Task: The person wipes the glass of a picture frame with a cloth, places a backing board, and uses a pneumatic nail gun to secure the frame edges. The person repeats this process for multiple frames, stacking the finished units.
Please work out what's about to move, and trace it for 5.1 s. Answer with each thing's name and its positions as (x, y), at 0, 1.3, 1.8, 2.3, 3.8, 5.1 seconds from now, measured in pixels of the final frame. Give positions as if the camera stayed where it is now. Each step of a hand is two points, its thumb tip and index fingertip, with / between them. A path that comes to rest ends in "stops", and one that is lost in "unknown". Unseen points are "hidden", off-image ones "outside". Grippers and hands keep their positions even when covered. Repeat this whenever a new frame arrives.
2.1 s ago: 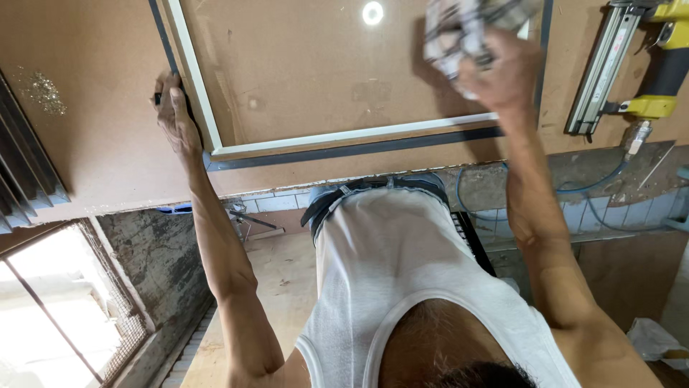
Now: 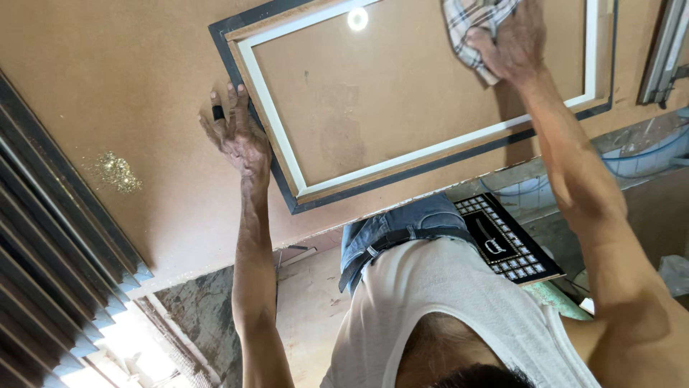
plaid cloth: (477, 29) (506, 52) (522, 50) (521, 59) (447, 70) (530, 60)
right hand: (460, 39)/outside (461, 82)/(501, 57) (482, 73)/(528, 42) (495, 95)/(534, 56) (446, 117)/(445, 56) (494, 97)/(514, 74)

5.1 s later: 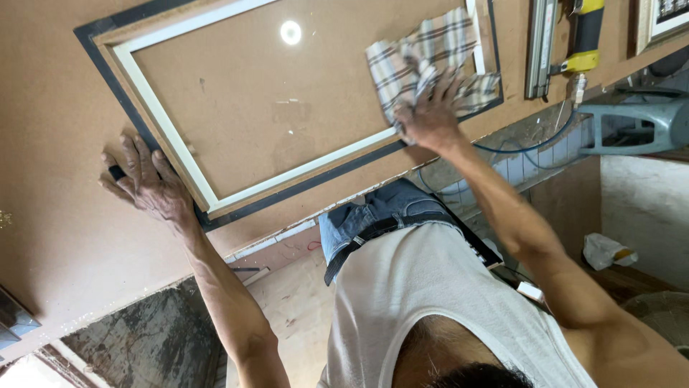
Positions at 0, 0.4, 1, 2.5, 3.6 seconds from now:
plaid cloth: (425, 67) (403, 3) hidden hidden hidden
left hand: (157, 150)/(142, 141) (139, 141)/(123, 131) (139, 142)/(123, 133) (382, 232)/(380, 226) (350, 226)/(346, 214)
right hand: (398, 103)/(415, 81) (409, 24)/(394, 25) unknown

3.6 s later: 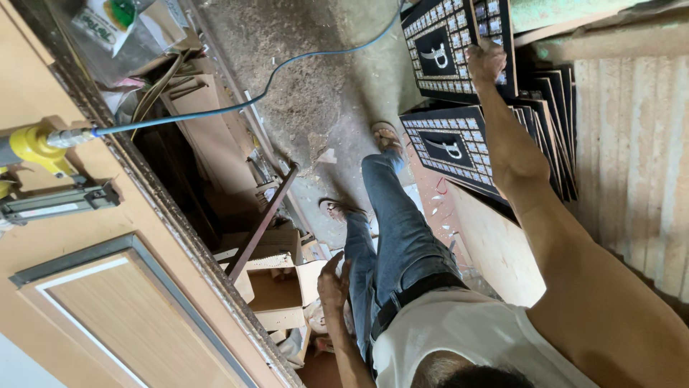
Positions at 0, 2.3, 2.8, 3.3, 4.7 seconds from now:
backing board with black decorated front: (441, 52) (208, 312) (210, 310) (195, 309) (195, 316)
left hand: (349, 259)/(340, 252) outside outside outside (287, 359)/outside

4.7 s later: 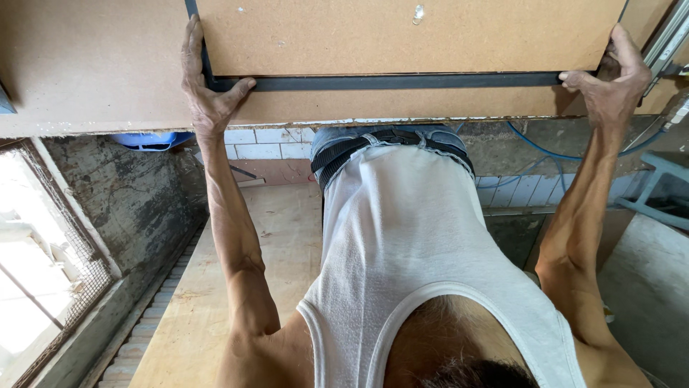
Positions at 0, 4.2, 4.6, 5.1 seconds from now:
backing board with black decorated front: (407, 27) outside outside outside
yellow pneumatic nail gun: (670, 48) (670, 48) (661, 47) outside
right hand: (559, 70)/(594, 26) (512, 85)/(546, 42) (647, 56)/(683, 35) (635, 111)/(654, 69)

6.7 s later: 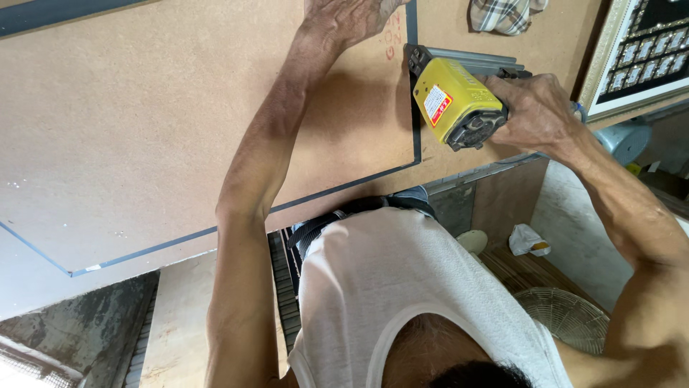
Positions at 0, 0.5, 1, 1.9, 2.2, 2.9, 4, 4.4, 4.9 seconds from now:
yellow pneumatic nail gun: (458, 99) (463, 95) (496, 81) (457, 22) (400, 28) (316, 25) (78, 44) (43, 40) (35, 60)
right hand: (475, 122)/(477, 80) (485, 119)/(481, 76) (474, 132)/(479, 109) (450, 53)/(456, 21) (400, 74)/(400, 37) (329, 78)/(321, 37) (147, 94)/(124, 48) (124, 92)/(99, 47) (118, 108)/(94, 63)

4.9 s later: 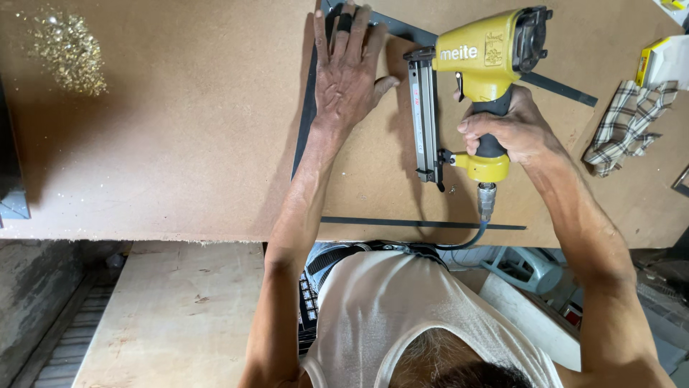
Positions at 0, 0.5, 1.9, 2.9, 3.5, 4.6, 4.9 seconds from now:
yellow pneumatic nail gun: (479, 92) (423, 83) (390, 159) (409, 221) (465, 244) (495, 256) (513, 260)
left hand: (397, 83)/(374, 26) (349, 112)/(329, 80) (328, 172)/(314, 156) (331, 196)/(334, 179) (387, 208)/(396, 188) (408, 217)/(420, 192) (448, 213)/(470, 200)
right hand: (463, 129)/(459, 99) (420, 125)/(409, 92) (396, 204)/(388, 176) (406, 255)/(410, 248) (453, 275)/(451, 252) (481, 286)/(480, 263) (499, 283)/(498, 262)

